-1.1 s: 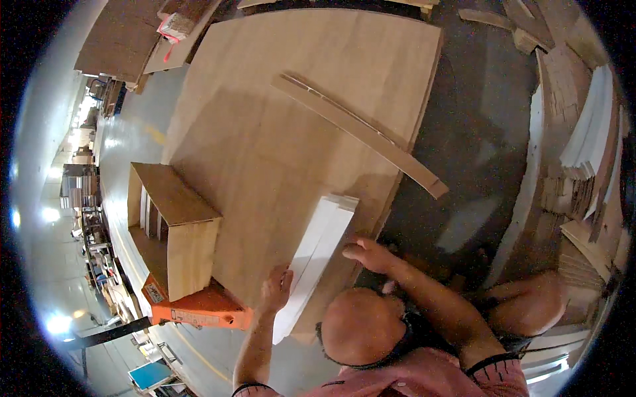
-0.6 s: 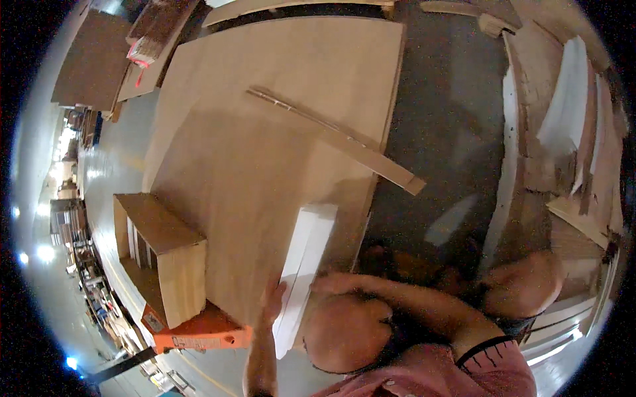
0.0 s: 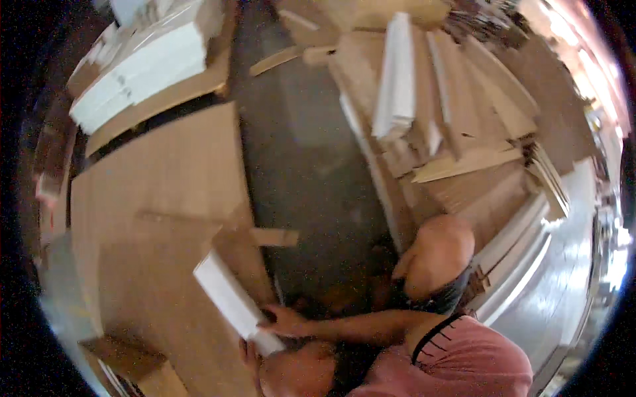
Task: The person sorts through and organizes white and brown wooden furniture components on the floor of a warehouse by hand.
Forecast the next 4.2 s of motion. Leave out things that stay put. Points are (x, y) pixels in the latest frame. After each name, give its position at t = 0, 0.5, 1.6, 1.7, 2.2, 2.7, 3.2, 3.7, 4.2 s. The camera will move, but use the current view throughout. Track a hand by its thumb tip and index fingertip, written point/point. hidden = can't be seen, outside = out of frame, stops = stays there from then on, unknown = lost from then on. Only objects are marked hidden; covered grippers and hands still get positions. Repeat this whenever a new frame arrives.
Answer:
bundle of white strips: (238, 306) (241, 308) (206, 284) (183, 266) (313, 14) (517, 134) (481, 142) (480, 139) (500, 136)
left hand: (252, 313)/(250, 310) (251, 280)/(248, 278) (227, 265)/(224, 262) (217, 261)/(214, 257) (324, 4)/(313, 29) (524, 123)/(509, 131) (481, 143)/(464, 150) (490, 144)/(472, 143) (388, 128)/(379, 124)
right hand: (260, 324)/(265, 306) (288, 346)/(290, 338) (260, 332)/(250, 323) (229, 310)/(221, 296) outside/(336, 17) (530, 123)/(513, 127) (500, 129)/(487, 133) (497, 131)/(488, 128) (541, 87)/(531, 79)

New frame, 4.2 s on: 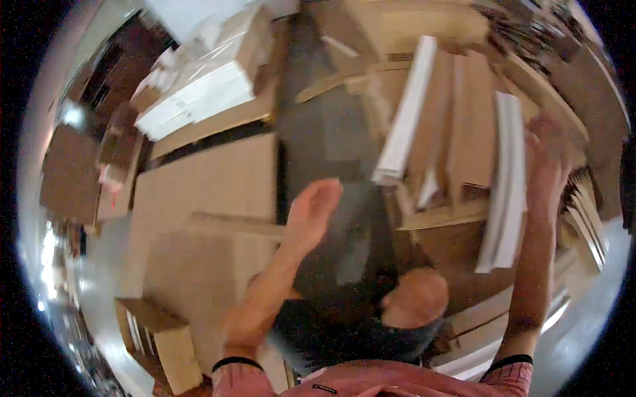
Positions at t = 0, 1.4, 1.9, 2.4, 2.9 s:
long brown strip: (244, 226) (422, 87) (509, 170) (499, 172) (498, 172)
left hand: (340, 194)/(341, 186) (336, 215)/(343, 203) (345, 216)/(351, 203) (345, 222)/(350, 209) (342, 219)/(347, 207)
right hand: (546, 129)/(536, 117) (439, 197)/(462, 174) (501, 231)/(520, 221) (489, 233)/(510, 225) (489, 238)/(514, 226)

